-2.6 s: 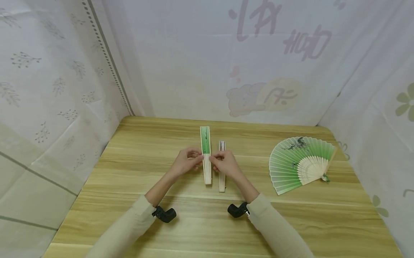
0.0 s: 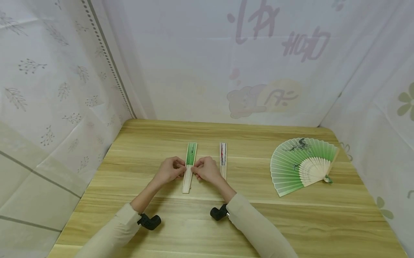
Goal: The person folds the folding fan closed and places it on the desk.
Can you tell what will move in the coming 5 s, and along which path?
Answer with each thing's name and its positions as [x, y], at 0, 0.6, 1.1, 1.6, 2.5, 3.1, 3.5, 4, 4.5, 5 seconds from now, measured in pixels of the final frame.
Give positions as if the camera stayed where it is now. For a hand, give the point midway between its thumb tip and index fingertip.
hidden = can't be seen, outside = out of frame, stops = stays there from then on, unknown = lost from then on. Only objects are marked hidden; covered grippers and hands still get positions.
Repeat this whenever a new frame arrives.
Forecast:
left hand: [179, 168] [181, 166] [194, 164] [215, 164] [251, 186] [271, 199] [274, 197] stops
right hand: [186, 170] [190, 168] [204, 164] [233, 154] [285, 157] [320, 158] [328, 161] [325, 165] stops

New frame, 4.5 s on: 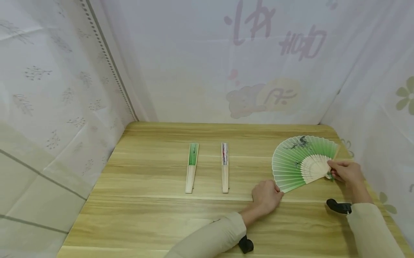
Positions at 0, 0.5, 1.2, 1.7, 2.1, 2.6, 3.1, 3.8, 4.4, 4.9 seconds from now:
green folding fan with tassel: [305, 160] [305, 160] [300, 136] [271, 125] [246, 126] [231, 130] [227, 130] stops
left hand: [278, 194] [277, 194] [258, 172] [218, 155] [191, 145] [178, 143] [174, 142] [172, 140] [173, 137] [173, 134]
right hand: [325, 164] [325, 165] [319, 144] [290, 136] [264, 140] [249, 145] [245, 146] [243, 145] [243, 142] [242, 141]

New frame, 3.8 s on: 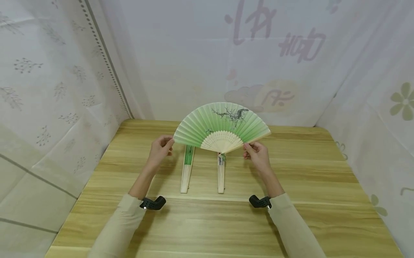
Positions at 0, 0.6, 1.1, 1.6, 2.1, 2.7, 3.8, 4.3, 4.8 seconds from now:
left hand: [168, 139] [169, 136] [170, 133] [170, 133] [172, 132] [173, 130] [178, 128] [178, 128] [182, 126]
right hand: [240, 145] [240, 143] [239, 142] [239, 141] [238, 141] [237, 141] [232, 141] stops

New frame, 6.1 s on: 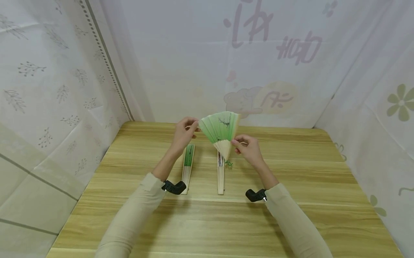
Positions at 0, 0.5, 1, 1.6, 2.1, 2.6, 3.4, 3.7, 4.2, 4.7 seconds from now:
left hand: [193, 123] [198, 121] [201, 121] [200, 122] [204, 130] [205, 130] [209, 134] [209, 135] [210, 134] [212, 137]
right hand: [227, 142] [226, 142] [225, 142] [224, 147] [224, 146] [222, 146] [221, 148] stops

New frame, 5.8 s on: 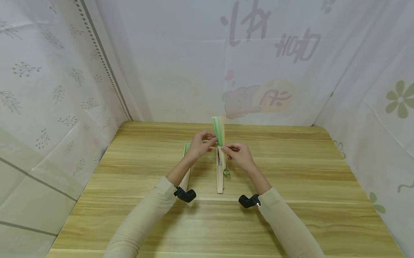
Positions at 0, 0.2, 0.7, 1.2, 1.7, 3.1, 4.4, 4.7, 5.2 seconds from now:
green folding fan with tassel: [221, 143] [220, 143] [220, 144] [220, 144] [220, 144] [219, 144] [220, 148] [224, 149] [231, 149]
left hand: [212, 138] [212, 139] [213, 139] [214, 139] [213, 140] [212, 143] [213, 147] [217, 147] [223, 147]
right hand: [217, 149] [217, 149] [217, 149] [217, 149] [217, 149] [215, 148] [218, 149] [222, 149] [229, 149]

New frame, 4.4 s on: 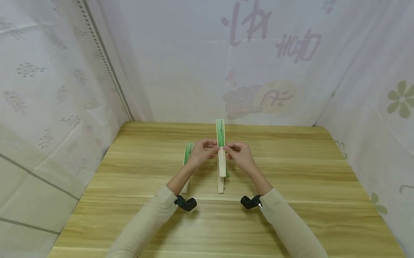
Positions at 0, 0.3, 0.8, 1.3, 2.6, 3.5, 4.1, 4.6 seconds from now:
green folding fan with tassel: [221, 148] [225, 149] [232, 149] [237, 151] [244, 156] [249, 164] [250, 168] [250, 169]
left hand: [214, 147] [217, 147] [224, 147] [229, 150] [235, 154] [242, 163] [243, 167] [243, 167]
right hand: [219, 149] [223, 149] [229, 148] [235, 151] [242, 155] [248, 163] [248, 167] [248, 169]

